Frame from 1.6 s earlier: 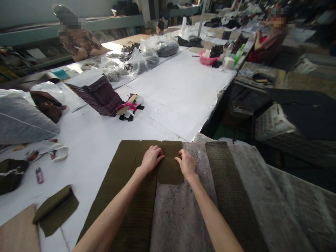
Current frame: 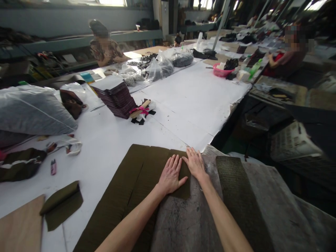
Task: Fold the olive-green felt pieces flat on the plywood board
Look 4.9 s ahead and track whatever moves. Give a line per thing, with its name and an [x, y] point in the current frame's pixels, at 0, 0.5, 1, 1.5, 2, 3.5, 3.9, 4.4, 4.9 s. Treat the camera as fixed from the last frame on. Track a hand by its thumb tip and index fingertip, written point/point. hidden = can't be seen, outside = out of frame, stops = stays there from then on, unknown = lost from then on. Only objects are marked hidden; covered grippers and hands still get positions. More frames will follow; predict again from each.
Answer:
olive-green felt piece: [179, 183] [179, 173] stops
left hand: [187, 178]/[182, 159] [186, 178]/[180, 157] outside outside outside outside outside outside outside
right hand: [182, 157]/[183, 149] [183, 170]/[185, 156] unknown

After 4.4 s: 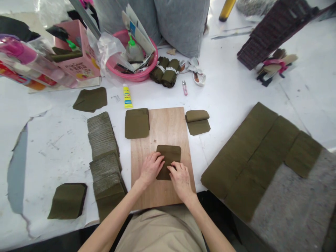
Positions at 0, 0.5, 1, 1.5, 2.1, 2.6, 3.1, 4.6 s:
right hand: [173, 172]/[168, 167] [179, 151]/[177, 149] [174, 150]/[174, 150] [175, 156]/[176, 152] [176, 157]/[179, 161] [176, 159]/[177, 163] [175, 159]/[177, 163] [177, 155]/[178, 152]

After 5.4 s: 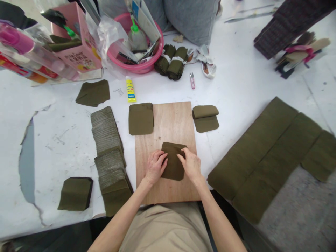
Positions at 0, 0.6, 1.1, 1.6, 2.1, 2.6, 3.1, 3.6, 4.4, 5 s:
left hand: [165, 159]/[167, 155] [165, 160]/[167, 155] [169, 152]/[171, 147] [170, 152]/[170, 150] [166, 152]/[161, 154] [165, 151]/[160, 156] [165, 151]/[160, 156] [165, 151]/[160, 156] [165, 151]/[160, 155] [166, 152]/[167, 152]

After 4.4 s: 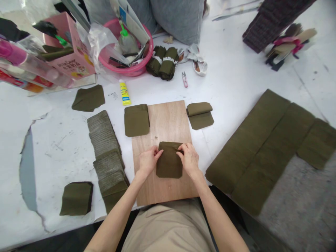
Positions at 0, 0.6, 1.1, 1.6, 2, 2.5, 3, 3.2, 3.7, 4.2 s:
left hand: [162, 150]/[157, 155] [163, 151]/[164, 151] [163, 151]/[158, 156] unknown
right hand: [179, 152]/[180, 151] [180, 155]/[179, 150] [180, 154]/[182, 145] [180, 154]/[183, 145] [180, 154]/[183, 144] [180, 155]/[184, 144] [183, 156]/[184, 149] [182, 159]/[180, 155] [183, 150]/[182, 147] [182, 149]/[181, 150]

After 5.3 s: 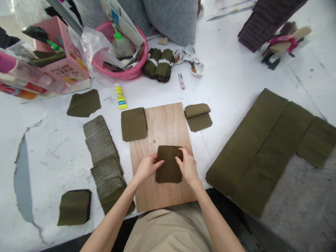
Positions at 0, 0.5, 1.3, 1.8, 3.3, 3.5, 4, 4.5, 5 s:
left hand: [163, 161]/[162, 161] [163, 166]/[161, 172] [161, 167]/[156, 170] [159, 160]/[160, 155] [156, 156]/[159, 146] [157, 150]/[160, 143] [157, 148]/[159, 143] [158, 148]/[159, 144] [162, 151]/[161, 144]
right hand: [178, 157]/[179, 150] [181, 157]/[181, 148] [183, 156]/[184, 150] [181, 164]/[178, 156] [168, 165]/[168, 152] [168, 167]/[168, 153] [163, 166]/[166, 153] [161, 168]/[164, 154] [177, 154]/[177, 151]

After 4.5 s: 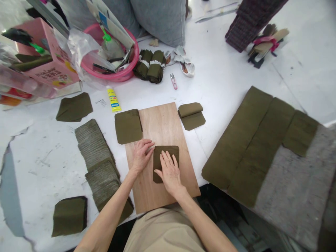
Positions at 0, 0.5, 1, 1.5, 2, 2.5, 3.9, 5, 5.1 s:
olive-green felt piece: [166, 165] [166, 165] [166, 169] [223, 170] [287, 172] [305, 156] [298, 150] stops
left hand: [153, 148]/[154, 144] [158, 151]/[156, 144] [163, 160]/[164, 155] unknown
right hand: [158, 168]/[160, 154] [172, 153]/[173, 150] [173, 157]/[172, 153] unknown

